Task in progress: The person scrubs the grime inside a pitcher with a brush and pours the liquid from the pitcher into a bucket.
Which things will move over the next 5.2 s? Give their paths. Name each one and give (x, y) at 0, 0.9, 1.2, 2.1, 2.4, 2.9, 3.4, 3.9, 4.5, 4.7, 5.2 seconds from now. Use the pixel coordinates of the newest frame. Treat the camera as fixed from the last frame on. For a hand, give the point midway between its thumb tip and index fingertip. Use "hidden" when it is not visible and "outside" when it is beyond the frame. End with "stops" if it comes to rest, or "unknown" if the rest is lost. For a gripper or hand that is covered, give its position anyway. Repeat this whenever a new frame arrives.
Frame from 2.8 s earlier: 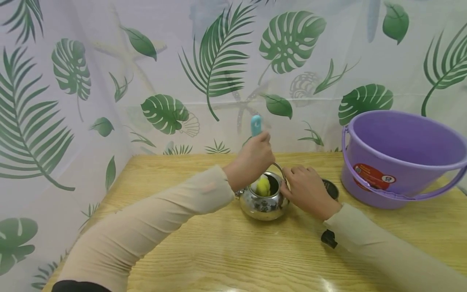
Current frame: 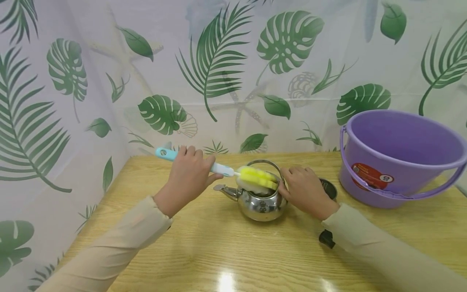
sponge brush with blue handle: (217, 168) (213, 171) (211, 169) (205, 176) (204, 178) (199, 173) (176, 171) (165, 174) (163, 179) (163, 181) (163, 184)
left hand: (222, 170) (218, 174) (216, 173) (212, 180) (210, 181) (203, 177) (185, 175) (176, 177) (175, 184) stops

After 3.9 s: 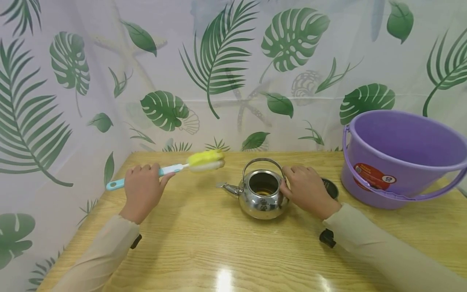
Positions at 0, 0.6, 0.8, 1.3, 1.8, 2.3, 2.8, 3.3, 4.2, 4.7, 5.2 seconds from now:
sponge brush with blue handle: (167, 170) (165, 176) (165, 177) (165, 181) (166, 186) (166, 190) stops
left hand: (178, 174) (176, 180) (176, 182) (175, 182) (174, 187) (174, 192) (179, 188) (192, 176) (247, 183) (252, 192) (253, 193)
right hand: (288, 175) (288, 175) (289, 175) (289, 175) (289, 175) (289, 175) (288, 174) (288, 175) (289, 175) (286, 174) (283, 184)

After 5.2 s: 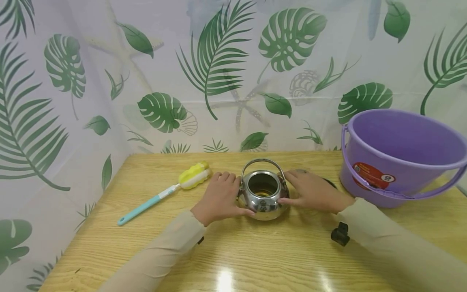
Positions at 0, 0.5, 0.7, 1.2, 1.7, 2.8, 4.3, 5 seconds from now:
stainless steel teapot pitcher: (263, 195) (263, 196) (264, 196) (264, 196) (263, 196) (276, 160) (400, 96) (422, 106)
left hand: (252, 194) (252, 194) (252, 193) (253, 195) (255, 195) (263, 164) (365, 106) (386, 115)
right hand: (282, 185) (282, 190) (282, 191) (280, 189) (279, 191) (292, 158) (410, 106) (439, 115)

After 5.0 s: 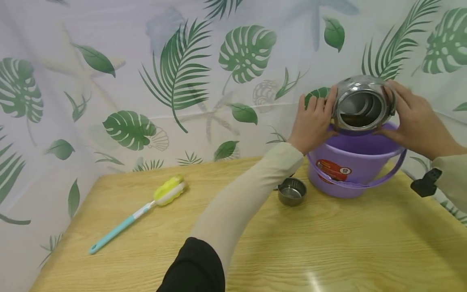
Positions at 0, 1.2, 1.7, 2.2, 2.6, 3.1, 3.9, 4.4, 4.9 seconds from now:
stainless steel teapot pitcher: (361, 105) (364, 104) (369, 98) stops
right hand: (374, 112) (380, 115) (385, 109) (380, 113) (380, 113) (379, 112) (380, 113) (379, 114) (376, 110)

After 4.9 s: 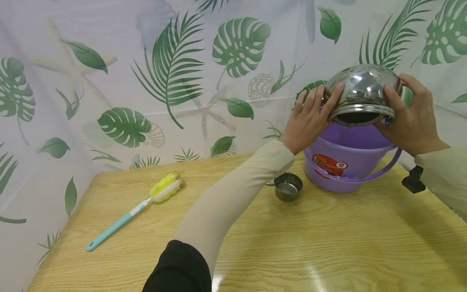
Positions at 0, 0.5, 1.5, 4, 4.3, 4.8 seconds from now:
stainless steel teapot pitcher: (362, 94) (361, 96) (365, 91) (370, 86) (370, 86) (367, 92)
right hand: (372, 104) (377, 106) (379, 99) (385, 95) (383, 98) (380, 111)

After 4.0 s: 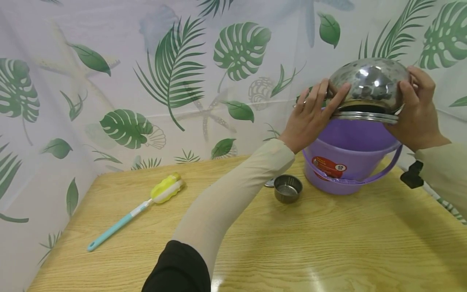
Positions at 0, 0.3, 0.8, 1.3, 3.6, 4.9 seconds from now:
stainless steel teapot pitcher: (369, 89) (368, 89) (365, 95) (365, 101) (370, 98) (321, 111)
left hand: (335, 101) (335, 101) (333, 105) (332, 111) (334, 114) (299, 115)
right hand: (383, 99) (380, 101) (378, 114) (382, 115) (384, 111) (335, 119)

